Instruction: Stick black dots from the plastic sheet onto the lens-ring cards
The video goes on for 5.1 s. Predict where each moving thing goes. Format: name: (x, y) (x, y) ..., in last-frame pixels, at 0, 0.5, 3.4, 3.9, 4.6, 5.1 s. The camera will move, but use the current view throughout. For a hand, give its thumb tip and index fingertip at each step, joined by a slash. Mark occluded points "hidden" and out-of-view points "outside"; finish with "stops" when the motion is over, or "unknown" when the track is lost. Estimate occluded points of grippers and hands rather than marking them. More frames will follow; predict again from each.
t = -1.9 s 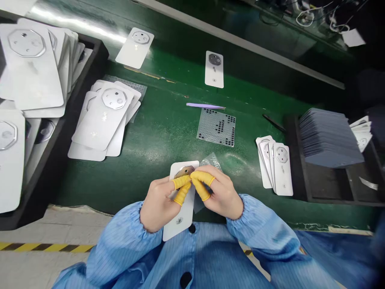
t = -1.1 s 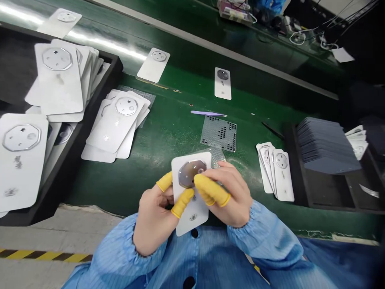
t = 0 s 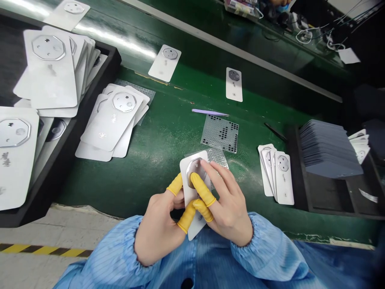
white lens-ring card: (196, 194) (204, 203) hidden (284, 180) stops
white lens-ring card: (234, 84) (234, 84) (263, 80) (155, 154) (192, 206) (191, 210)
empty clear plastic sheet: (215, 159) (215, 159) (168, 102) stops
plastic sheet with black dots: (220, 134) (220, 134) (220, 134) (218, 141) (210, 172) (210, 170)
left hand: (197, 210)/(205, 195) (206, 200)/(209, 189) (186, 122)/(180, 102) (154, 144)/(156, 131) (201, 199)/(198, 190) (196, 201)/(203, 195)
right hand: (197, 201)/(192, 179) (212, 185)/(225, 154) (263, 74)/(264, 75) (215, 156)/(211, 151) (214, 192)/(209, 185) (204, 200)/(194, 194)

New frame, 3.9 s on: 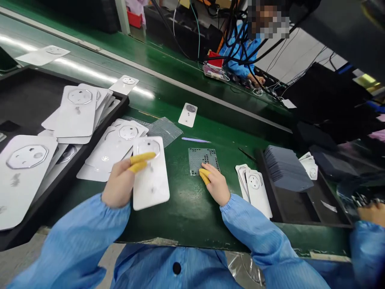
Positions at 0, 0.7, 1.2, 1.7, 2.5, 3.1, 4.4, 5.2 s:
white lens-ring card: (150, 173) (183, 215) (181, 220) (161, 210) (183, 201) hidden (182, 210) (186, 206)
plastic sheet with black dots: (203, 162) (196, 187) (196, 184) (198, 182) (198, 182) (198, 184) (194, 179) (196, 175)
left hand: (152, 163)/(154, 154) (189, 210)/(187, 205) (184, 215)/(191, 209) (160, 211)/(152, 188) (182, 218)/(180, 194) unknown
right hand: (201, 175)/(198, 170) (200, 205)/(196, 197) (192, 211)/(183, 206) (195, 197)/(192, 193) (190, 216)/(184, 204) (195, 199)/(193, 186) (192, 198)/(188, 196) (189, 213)/(182, 197)

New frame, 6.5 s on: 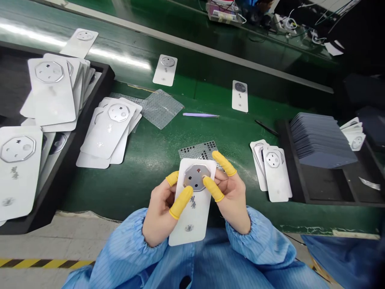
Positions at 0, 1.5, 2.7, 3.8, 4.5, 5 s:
white lens-ring card: (192, 201) hidden (272, 175) stops
white lens-ring card: (240, 96) (249, 95) (179, 202) (171, 186) (174, 185) (168, 202)
plastic sheet with black dots: (200, 158) (200, 158) (208, 181) (206, 173) (206, 173) (211, 174)
left hand: (196, 191)/(197, 176) (175, 167)/(174, 160) (189, 186)/(189, 184) (179, 197)/(148, 158) (181, 194)/(158, 157) (168, 183)/(170, 177)
right hand: (206, 179)/(215, 152) (249, 85)/(250, 91) (205, 207)/(197, 185) (187, 193)/(176, 187) (182, 204)/(177, 181) (207, 185)/(200, 178)

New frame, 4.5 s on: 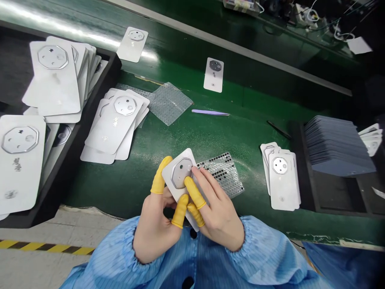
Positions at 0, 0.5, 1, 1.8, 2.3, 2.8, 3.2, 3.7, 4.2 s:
white lens-ring card: (185, 189) (174, 205) (203, 209) (168, 187) (193, 192) (194, 198) (206, 210) (200, 204) (232, 198)
plastic sheet with black dots: (221, 177) (219, 176) (216, 174) (215, 171) stops
left hand: (189, 197)/(167, 156) (175, 184)/(176, 176) (207, 196)/(208, 188) (167, 190)/(117, 152) (190, 205)/(187, 171) (194, 206)/(196, 192) (200, 204)/(193, 168) (201, 191)/(195, 187) (208, 193)/(211, 190)
right hand: (190, 207)/(185, 183) (214, 187)/(208, 179) (210, 193)/(205, 189) (211, 182)/(207, 180) (198, 207)/(190, 191) (196, 205)/(188, 182) (221, 190)/(229, 163) (201, 199)/(214, 157) (241, 189)/(255, 164)

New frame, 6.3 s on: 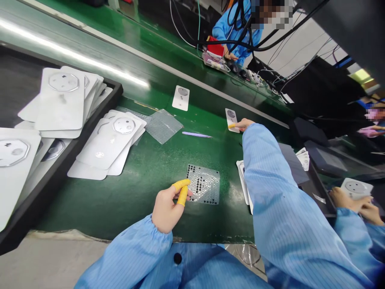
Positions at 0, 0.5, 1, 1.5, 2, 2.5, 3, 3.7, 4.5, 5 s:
white lens-ring card: (232, 120) (230, 117) (230, 116) (231, 113) (154, 179) (189, 204) (192, 201) (156, 194) (188, 199) (154, 187)
plastic sheet with black dots: (203, 185) (203, 185) (203, 185) (203, 185) (202, 184) (200, 200) (199, 194) (200, 190) stops
left hand: (185, 193)/(191, 184) (185, 193)/(191, 185) (184, 197)/(193, 190) (185, 191)/(188, 180) (160, 171)/(143, 156) (197, 192)/(194, 191) (195, 195)/(195, 197) (165, 190)/(155, 170) (187, 206)/(175, 173) (163, 188)/(146, 167)
right hand: (233, 122)/(235, 123) (233, 122)/(235, 122) (232, 114)/(234, 114) (230, 114)/(234, 112) (194, 199)/(195, 184) (206, 210)/(204, 197) (197, 192)/(192, 188) (200, 184)/(195, 182) (190, 213)/(185, 193) (197, 199)/(201, 179)

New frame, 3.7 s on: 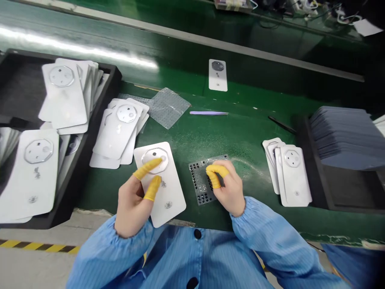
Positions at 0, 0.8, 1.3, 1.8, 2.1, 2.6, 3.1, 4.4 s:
white lens-ring card: (160, 184) (188, 195) (158, 176) (187, 207) (198, 202) (201, 196) (162, 182) (202, 197)
plastic sheet with black dots: (210, 179) (210, 179) (210, 179) (209, 177) (207, 180) (204, 175) (210, 167) (210, 167)
left hand: (168, 180)/(157, 159) (192, 199)/(174, 164) (166, 178)/(147, 156) (203, 188)/(201, 185) (205, 187)/(205, 180) (203, 182)/(205, 177) (164, 180)/(135, 157) (202, 195)/(191, 165)
right hand: (210, 173)/(204, 171) (196, 207)/(186, 186) (209, 187)/(211, 166) (230, 188)/(212, 183) (210, 185)/(205, 181) (207, 181)/(204, 177) (216, 173)/(211, 168) (203, 188)/(203, 164)

